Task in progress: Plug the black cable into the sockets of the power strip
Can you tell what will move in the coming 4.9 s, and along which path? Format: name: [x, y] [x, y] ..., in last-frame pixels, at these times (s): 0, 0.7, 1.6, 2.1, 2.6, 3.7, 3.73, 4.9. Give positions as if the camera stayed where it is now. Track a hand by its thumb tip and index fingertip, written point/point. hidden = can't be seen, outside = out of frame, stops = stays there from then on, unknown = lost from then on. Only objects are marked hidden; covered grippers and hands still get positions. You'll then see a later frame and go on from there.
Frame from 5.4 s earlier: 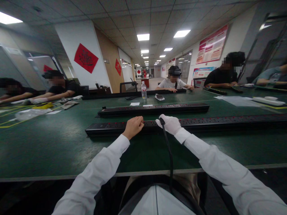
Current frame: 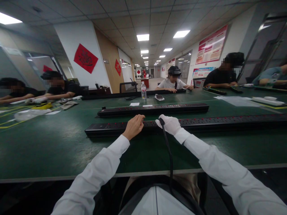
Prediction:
left hand: [140, 122]/[145, 118] [140, 122]/[145, 118] [140, 122]/[145, 117] [141, 122]/[146, 121] [143, 121]/[142, 123] [143, 121]/[145, 120] [143, 121]/[145, 120] [141, 123]/[145, 118]

